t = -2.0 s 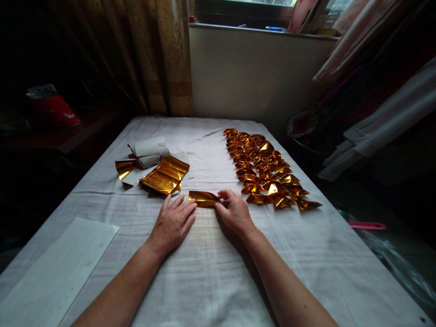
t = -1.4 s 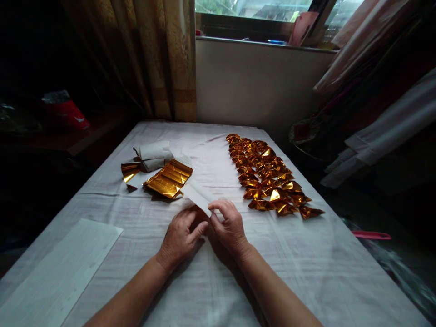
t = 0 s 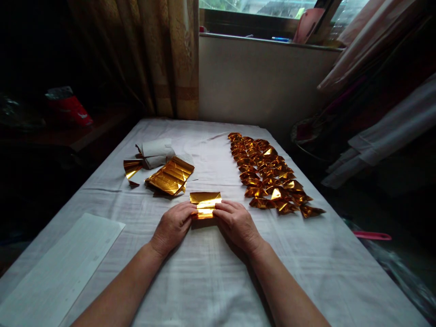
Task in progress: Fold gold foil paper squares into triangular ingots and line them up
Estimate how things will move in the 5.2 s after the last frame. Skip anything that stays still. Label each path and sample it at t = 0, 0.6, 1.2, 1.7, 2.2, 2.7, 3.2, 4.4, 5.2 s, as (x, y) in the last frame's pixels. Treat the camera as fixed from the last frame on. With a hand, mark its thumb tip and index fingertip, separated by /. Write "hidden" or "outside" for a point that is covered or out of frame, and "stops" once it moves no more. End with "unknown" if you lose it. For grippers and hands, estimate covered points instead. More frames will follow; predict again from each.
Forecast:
gold foil paper square: (206, 205) (206, 205) (206, 205) (206, 205) (206, 203) (206, 205) (207, 205) (211, 214) (209, 213)
left hand: (192, 214)/(199, 213) (195, 212)/(192, 215) (204, 222)/(210, 216) (200, 229)/(206, 217) (194, 228)/(199, 216) (192, 225)/(198, 217) (193, 216)/(194, 202) (201, 225)/(209, 213) (204, 234)/(210, 216)
right hand: (215, 216)/(211, 214) (220, 211)/(219, 214) (223, 207)/(223, 203) (223, 207)/(222, 204) (202, 227)/(195, 213) (222, 228)/(219, 210) (222, 215)/(220, 205) (225, 204)/(225, 193) (227, 223)/(216, 215)

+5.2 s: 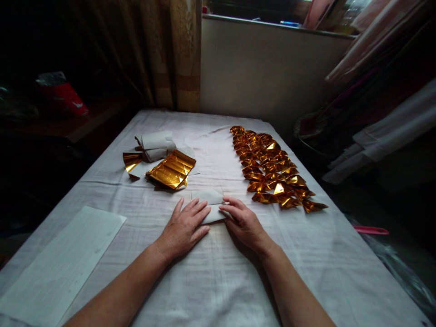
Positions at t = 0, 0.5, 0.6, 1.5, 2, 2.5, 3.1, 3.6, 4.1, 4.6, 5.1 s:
gold foil paper square: (211, 207) (209, 201) (209, 201) (209, 201) (207, 201) (207, 202) (206, 203) (208, 200) (211, 196) (208, 198) (203, 200)
left hand: (206, 228)/(212, 210) (202, 215)/(206, 209) (201, 213)/(205, 206) (210, 226)/(211, 209) (208, 235)/(210, 210) (197, 238)/(201, 212) (192, 226)/(198, 211) (200, 211)/(200, 209) (201, 208)/(199, 211) (198, 204)/(198, 205) (196, 204)/(195, 207)
right hand: (229, 217)/(218, 209) (224, 208)/(218, 209) (223, 206)/(219, 207) (223, 205)/(222, 199) (208, 226)/(209, 204) (218, 225)/(219, 204) (215, 226)/(216, 205) (212, 211)/(215, 196) (202, 210)/(202, 212) (205, 206)/(205, 208) (201, 206)/(205, 207)

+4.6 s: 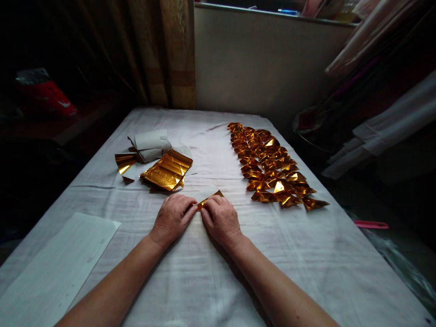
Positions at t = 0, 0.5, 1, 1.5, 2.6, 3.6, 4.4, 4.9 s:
left hand: (196, 206)/(195, 207) (194, 206)/(193, 209) (193, 205)/(193, 208) (197, 207)/(193, 209) (204, 210)/(199, 210) (201, 221)/(210, 211) (201, 220)/(211, 210) (203, 222)/(210, 214)
right hand: (203, 208)/(203, 209) (199, 207)/(203, 209) (202, 209)/(203, 210) (203, 209)/(203, 210) (224, 206)/(217, 198) (216, 212)/(213, 211) (218, 205)/(219, 208) (218, 205)/(219, 206)

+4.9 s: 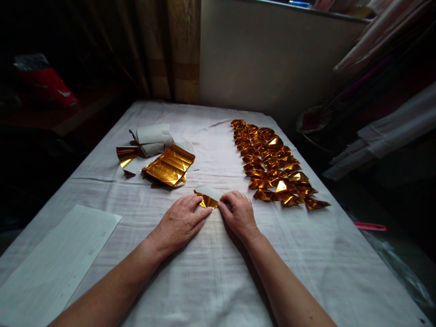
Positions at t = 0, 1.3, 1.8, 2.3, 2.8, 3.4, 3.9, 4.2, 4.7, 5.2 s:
gold foil paper square: (208, 200) (205, 201) (207, 205) (209, 210) (210, 203) (208, 203) (209, 202) (212, 202) (210, 203) (211, 198)
left hand: (204, 218)/(212, 210) (196, 207)/(200, 197) (201, 213)/(202, 205) (201, 210)/(200, 211) (200, 205)/(200, 199) (199, 205)/(198, 206) (198, 205)/(198, 205) (213, 223)/(216, 204) (200, 221)/(203, 205) (205, 202)/(206, 196)
right hand: (220, 202)/(220, 203) (210, 211)/(212, 206) (214, 209)/(213, 207) (220, 208)/(217, 210) (220, 202)/(221, 205) (216, 205)/(212, 196) (217, 218)/(218, 198) (216, 219)/(218, 198) (215, 218)/(218, 197) (219, 210)/(217, 196)

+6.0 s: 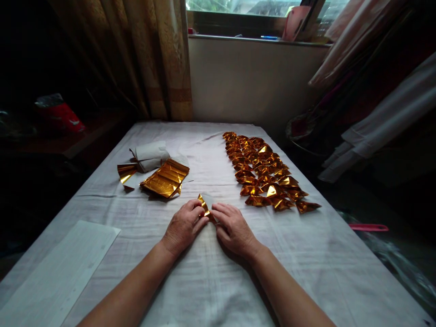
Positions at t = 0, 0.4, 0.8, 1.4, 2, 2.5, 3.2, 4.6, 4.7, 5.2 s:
left hand: (206, 217)/(206, 218) (202, 215)/(203, 215) (205, 217)/(204, 216) (205, 218)/(204, 216) (207, 219)/(204, 216) (202, 221)/(202, 218) (190, 216)/(199, 214) (209, 235)/(211, 220) stops
right hand: (220, 226)/(207, 213) (225, 215)/(214, 209) (214, 219)/(210, 218) (214, 214)/(213, 215) (218, 212)/(214, 212) (222, 200)/(218, 190) (217, 206)/(216, 207) (219, 219)/(212, 213) (220, 216)/(213, 210) (219, 216)/(215, 209)

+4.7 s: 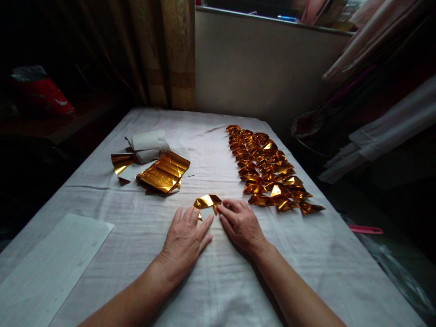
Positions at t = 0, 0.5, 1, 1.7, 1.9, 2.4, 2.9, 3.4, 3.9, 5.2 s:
gold foil paper square: (207, 207) (207, 207) (206, 208) (205, 206) (204, 206) (205, 204) (204, 206) (203, 205) (197, 206) (208, 205)
left hand: (208, 233)/(212, 218) (209, 232)/(212, 218) (198, 220)/(200, 217) (200, 217)/(200, 216) (201, 215)/(200, 216) (198, 213)/(201, 213) (194, 209)/(197, 209) (191, 207)/(193, 206) (191, 208)/(195, 208) (208, 229)/(207, 206)
right hand: (222, 215)/(215, 208) (221, 214)/(217, 207) (217, 218)/(212, 211) (210, 217)/(211, 208) (210, 216)/(211, 210) (210, 213)/(210, 211) (215, 207)/(212, 206) (215, 202)/(212, 203) (200, 220)/(194, 204) (210, 224)/(211, 203)

